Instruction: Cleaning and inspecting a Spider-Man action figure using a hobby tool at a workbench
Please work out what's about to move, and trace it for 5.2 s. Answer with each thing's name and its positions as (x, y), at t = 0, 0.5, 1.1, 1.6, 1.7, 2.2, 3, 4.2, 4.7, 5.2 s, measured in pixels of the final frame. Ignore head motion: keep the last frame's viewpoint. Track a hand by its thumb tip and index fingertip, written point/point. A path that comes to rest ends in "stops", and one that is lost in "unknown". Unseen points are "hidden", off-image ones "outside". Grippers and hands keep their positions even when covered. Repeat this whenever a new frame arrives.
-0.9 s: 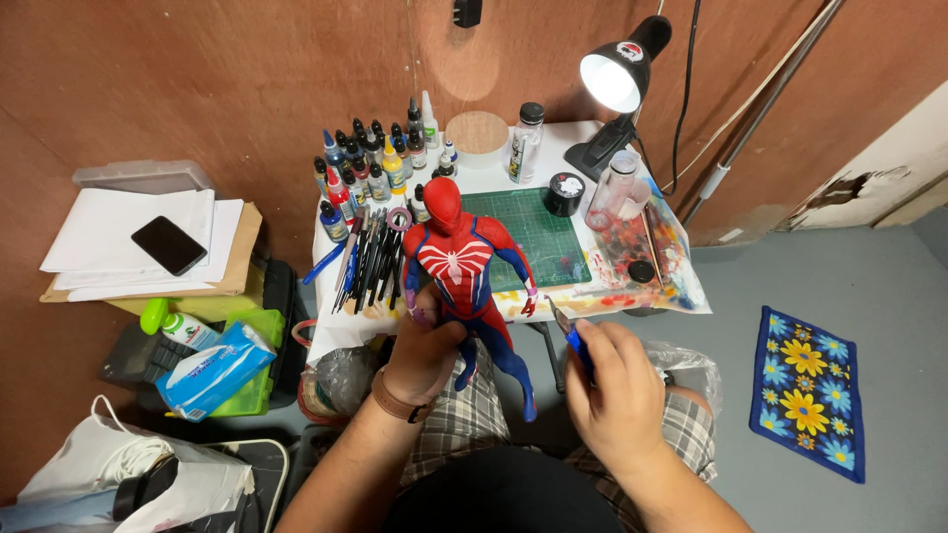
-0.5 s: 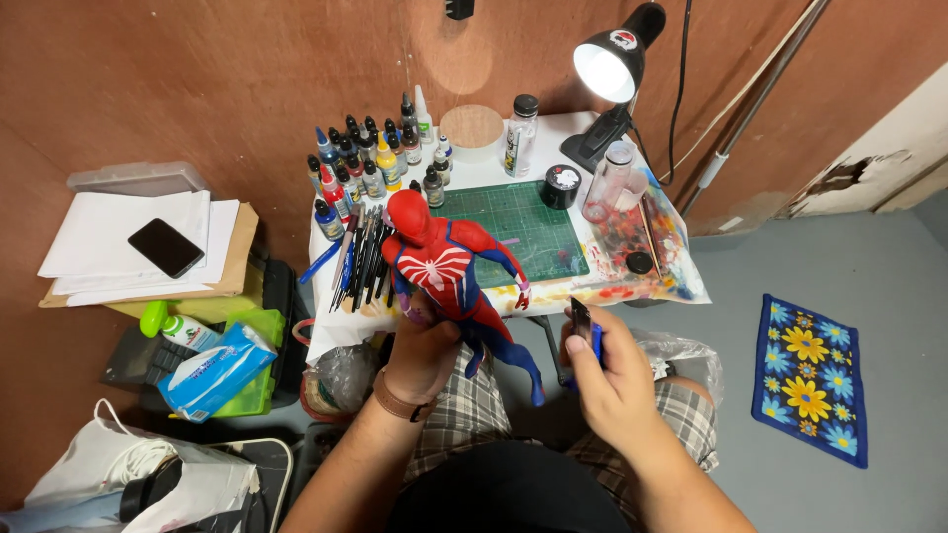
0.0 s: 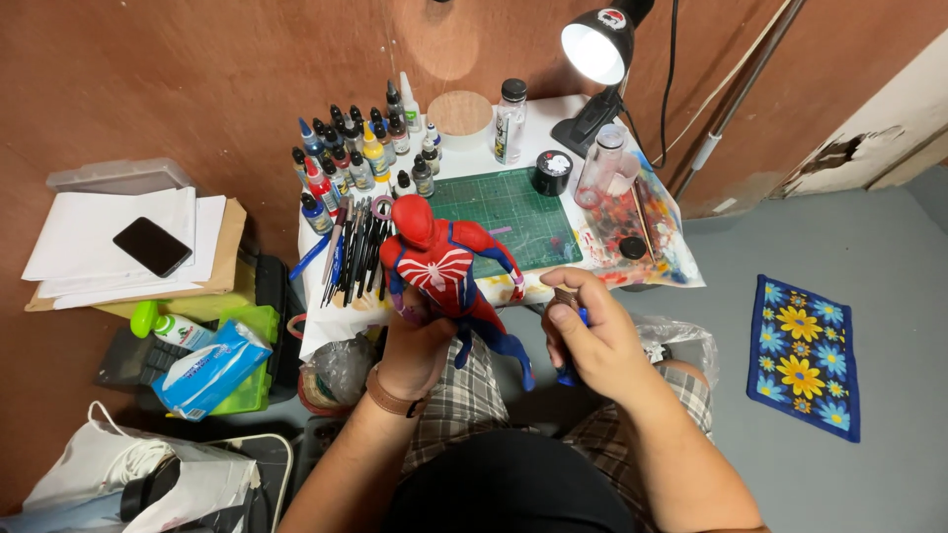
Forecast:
Spider-Man action figure: (447, 290) (449, 286) (454, 292) (456, 294) (456, 294) (461, 297) (456, 292) (464, 301) (464, 310) (462, 302)
blue utility knife: (570, 335) (555, 349) (557, 350) (557, 351) (557, 351) (558, 322) (557, 320) stops
left hand: (456, 320)/(464, 289) (449, 311)/(447, 284) (463, 318)/(449, 282) (465, 318)/(447, 281) (465, 321)/(445, 279) (467, 321)/(447, 289) (486, 319)/(463, 273) (469, 328)/(450, 290) (469, 337)/(451, 301) (469, 328)/(446, 286)
right hand: (561, 305)/(544, 283) (547, 301)/(519, 273) (537, 292)/(512, 296) (537, 294)/(511, 306) (536, 294)/(511, 304) (534, 297)/(526, 296) (536, 303)/(532, 299) (535, 306)/(538, 301) (530, 307)/(551, 298) (538, 309)/(544, 303)

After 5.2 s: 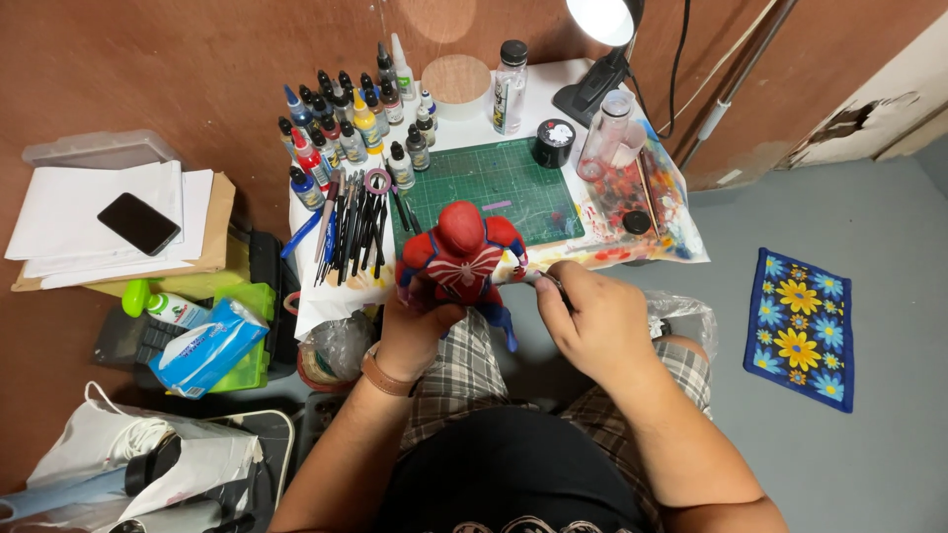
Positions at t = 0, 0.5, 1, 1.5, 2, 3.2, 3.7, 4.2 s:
blue utility knife: (561, 295) (563, 296) (562, 296) (565, 297) (575, 310) (572, 318) stops
left hand: (471, 308)/(447, 265) (472, 310)/(451, 273) (471, 314)/(450, 272) (468, 306)/(449, 273) (450, 292)/(452, 280) (476, 304)/(469, 283) stops
right hand: (543, 289)/(550, 283) (543, 284)/(551, 287) (539, 286)/(550, 288) (540, 291)/(556, 283) (544, 286)/(546, 277) (546, 296)/(547, 301) stops

